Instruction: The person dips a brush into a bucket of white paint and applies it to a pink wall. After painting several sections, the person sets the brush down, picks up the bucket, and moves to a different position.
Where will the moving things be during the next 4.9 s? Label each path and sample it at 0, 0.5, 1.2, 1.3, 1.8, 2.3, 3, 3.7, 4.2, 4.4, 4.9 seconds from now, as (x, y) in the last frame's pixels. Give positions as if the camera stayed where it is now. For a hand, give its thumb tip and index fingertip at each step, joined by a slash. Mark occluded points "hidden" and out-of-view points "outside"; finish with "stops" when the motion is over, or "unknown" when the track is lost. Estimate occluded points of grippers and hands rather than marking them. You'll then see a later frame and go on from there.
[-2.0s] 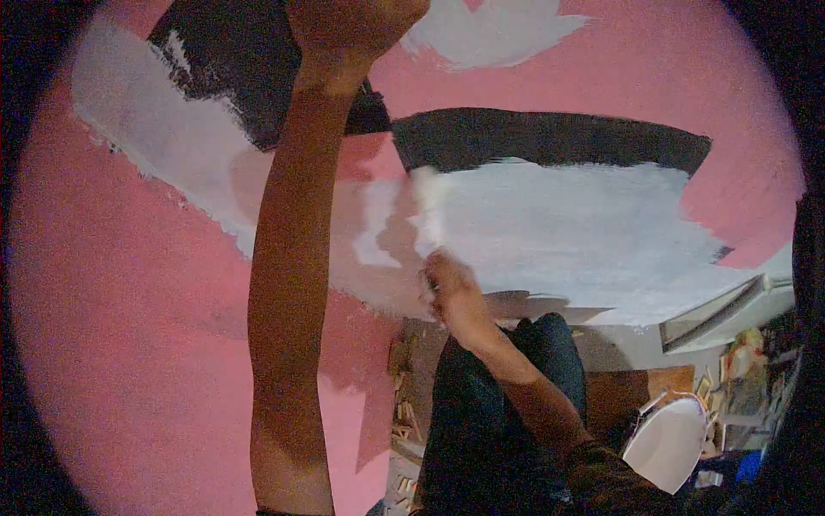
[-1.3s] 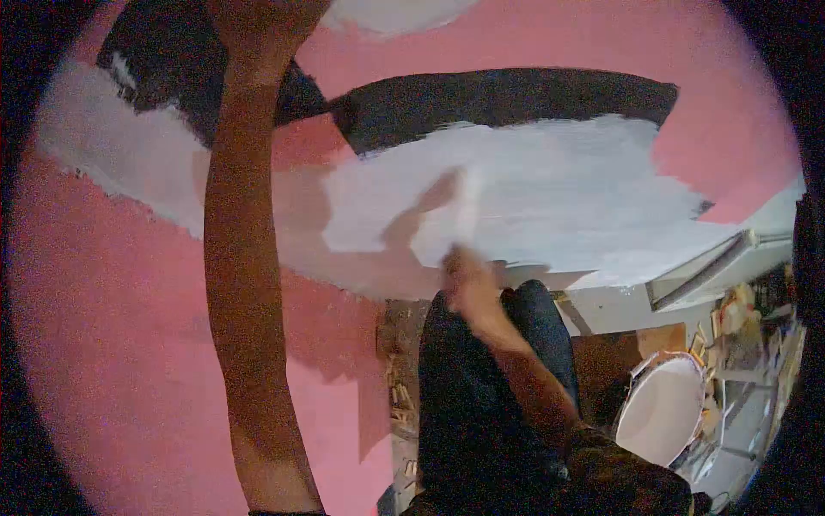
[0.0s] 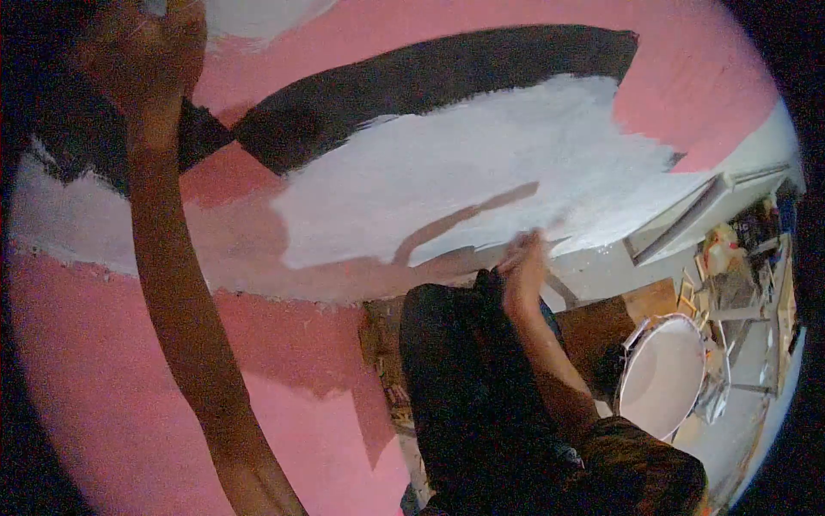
flat paintbrush coated in white paint: (547, 227) (516, 230) (547, 230) (581, 230) (497, 250) (428, 260) (428, 246) (607, 242) (397, 323) (559, 235) (413, 280)
right hand: (513, 238)/(502, 245) (498, 261)/(496, 266) (538, 251)/(525, 257) (562, 233)/(547, 245) (498, 275)/(495, 285) (427, 290)/(430, 295) (411, 274)/(415, 280) (606, 237)/(597, 238) (421, 331)/(419, 323) (558, 253)/(550, 253) (425, 316)/(428, 312)

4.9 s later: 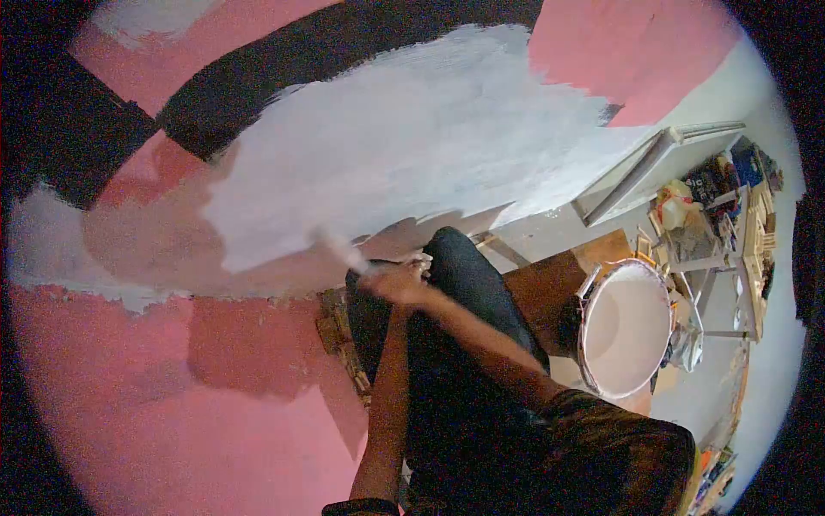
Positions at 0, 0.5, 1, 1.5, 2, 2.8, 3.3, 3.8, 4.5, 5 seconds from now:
flat paintbrush coated in white paint: (351, 255) (477, 194) (410, 221) (436, 208) (386, 230) (497, 206) (341, 277) (650, 285) (622, 337) (624, 336)
left hand: (425, 263)/(428, 260) (426, 258)/(426, 256) (428, 259)/(430, 255) (423, 258)/(425, 255) (418, 255)/(422, 251) (399, 257)/(401, 253) (411, 266)/(411, 259) (413, 271)/(414, 264) (454, 295)/(447, 292) (446, 289)/(441, 279)
right hand: (367, 290)/(370, 286) (473, 214)/(471, 215) (414, 256)/(413, 253) (439, 223)/(437, 232) (387, 253)/(386, 253) (488, 206)/(480, 215) (353, 283)/(355, 300) (633, 319)/(640, 304) (624, 346)/(629, 342) (628, 338)/(634, 338)

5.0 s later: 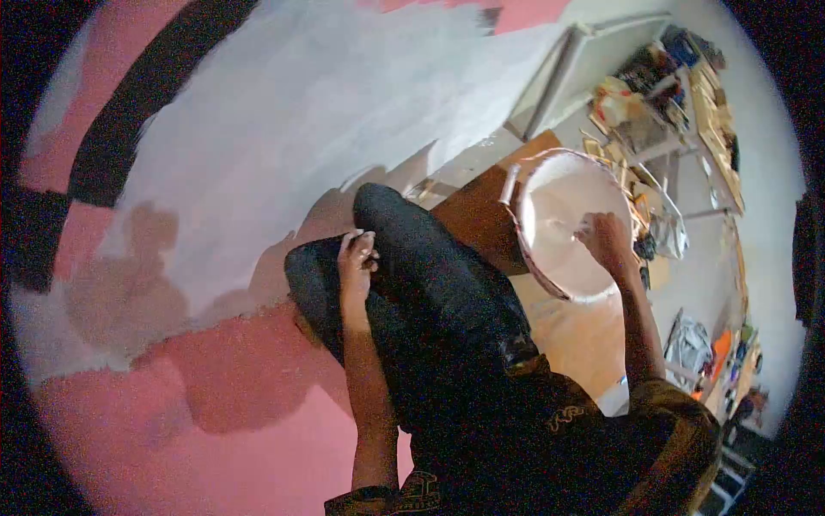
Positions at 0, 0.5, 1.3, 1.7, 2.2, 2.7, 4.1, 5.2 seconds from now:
flat paintbrush coated in white paint: (575, 231) (568, 231) (575, 239) (606, 250) (620, 240) (652, 290) (717, 287) (392, 91)
bucket of white paint: (572, 224) (572, 224) (572, 224) (575, 226) (575, 227) (624, 290) (636, 301) (636, 301)
left hand: (368, 240)/(362, 233) (364, 242)/(357, 233) (347, 236)/(358, 231) (418, 232)/(426, 219) (521, 222)/(520, 214) (586, 300)/(581, 297) (396, 220)/(392, 211) (369, 227)/(368, 220)
right hand: (580, 232)/(588, 230) (569, 234)/(578, 229) (579, 242)/(584, 249) (619, 245)/(624, 249) (634, 234)/(632, 235) (666, 295)/(663, 295) (729, 297)/(731, 292) (419, 104)/(416, 95)

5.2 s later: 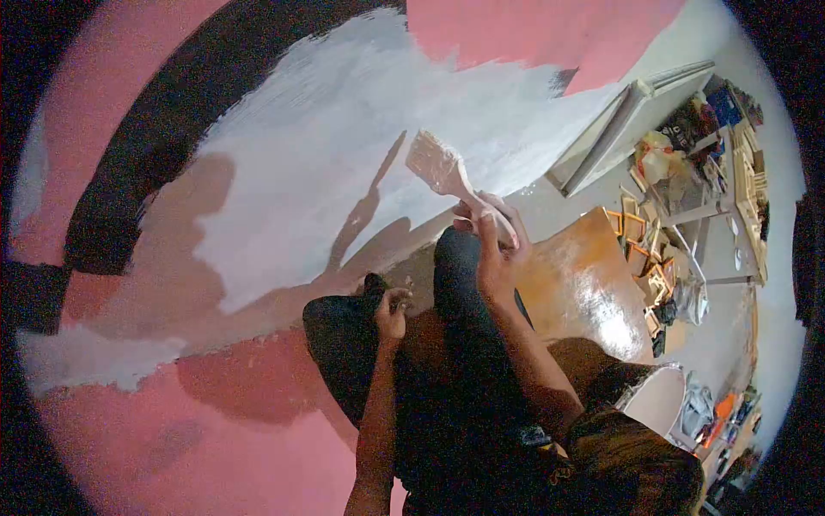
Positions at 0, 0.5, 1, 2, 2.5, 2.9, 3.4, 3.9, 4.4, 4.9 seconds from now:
flat paintbrush coated in white paint: (459, 184) (432, 179) (444, 171) (521, 154) (351, 237) (424, 191) (412, 188) (264, 306) (505, 147) (287, 291)
left hand: (403, 299)/(402, 291) (403, 297)/(404, 291) (401, 281)/(401, 270) (406, 280)/(410, 273) (402, 280)/(402, 273) (404, 277)/(406, 269) (401, 279)/(400, 271) (400, 279)/(400, 272) (409, 274)/(412, 269) (401, 274)/(402, 268)
right hand: (490, 211)/(486, 193) (439, 216)/(438, 198) (456, 209)/(454, 190) (517, 192)/(519, 172) (367, 288)/(360, 271) (418, 224)/(426, 217) (416, 235)/(423, 213) (307, 332)/(297, 321) (504, 187)/(503, 171) (328, 316)/(322, 301)

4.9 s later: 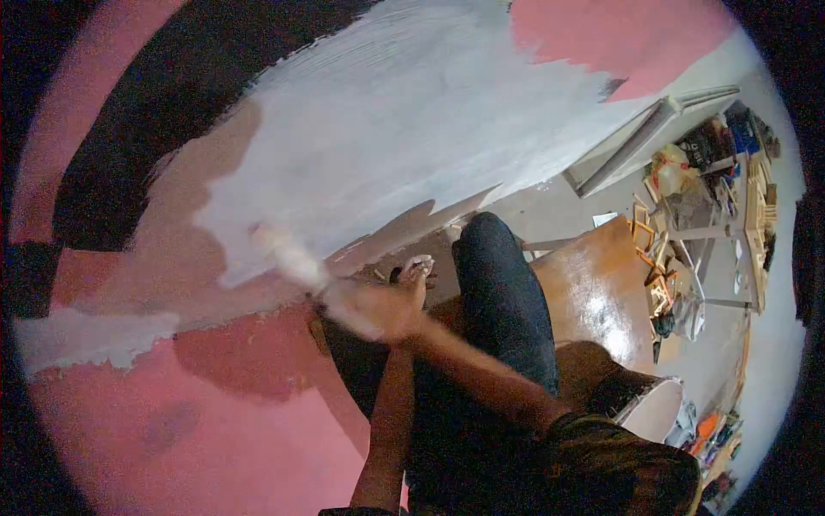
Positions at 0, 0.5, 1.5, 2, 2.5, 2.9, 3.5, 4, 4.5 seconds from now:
flat paintbrush coated in white paint: (309, 273) (438, 202) (322, 280) (497, 187) (325, 285) (497, 193) (289, 283) (531, 202) (229, 318)
left hand: (424, 261)/(425, 255) (428, 262)/(429, 255) (429, 261)/(428, 255) (436, 263)/(434, 255) (433, 264)/(434, 258) (431, 264)/(430, 253) (428, 268)/(430, 261) (434, 262)/(433, 254) (410, 266)/(405, 259)
right hand: (354, 304)/(346, 286) (440, 237)/(443, 221) (359, 304)/(355, 287) (499, 221)/(502, 212) (359, 315)/(354, 303) (493, 225)/(494, 217) (307, 327)/(307, 315) (513, 220)/(513, 213) (279, 350)/(262, 337)

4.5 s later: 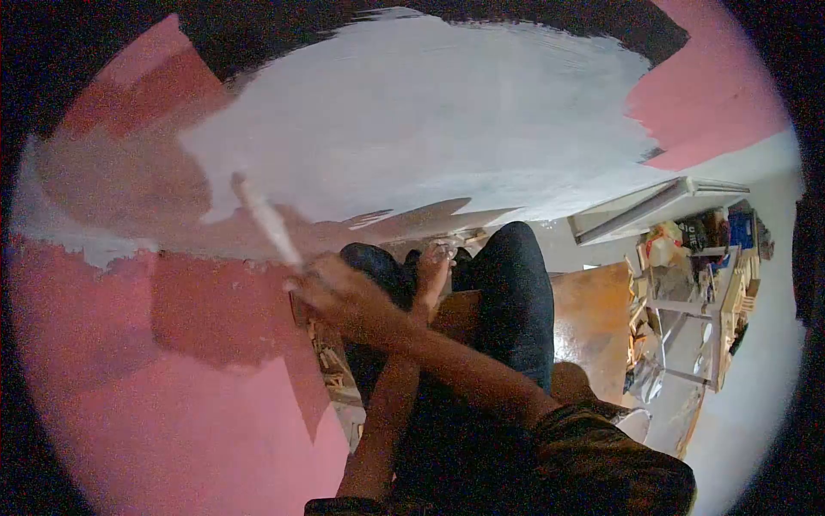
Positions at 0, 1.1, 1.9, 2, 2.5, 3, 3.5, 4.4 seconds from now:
flat paintbrush coated in white paint: (277, 235) (484, 159) (386, 182) (559, 158) (484, 163) (663, 177) (321, 239) (266, 265)
left hand: (447, 250)/(441, 243) (440, 233)/(432, 221) (433, 241)/(430, 232) (443, 238)/(440, 230) (443, 244)/(441, 235) (446, 239)/(442, 230) (438, 242)/(435, 234) (446, 250)/(441, 241)
right hand: (322, 287)/(311, 267) (504, 210)/(499, 196) (443, 252)/(435, 242) (573, 203)/(564, 198) (501, 232)/(496, 216) (657, 204)/(661, 196) (377, 297)/(363, 269) (303, 315)/(293, 293)

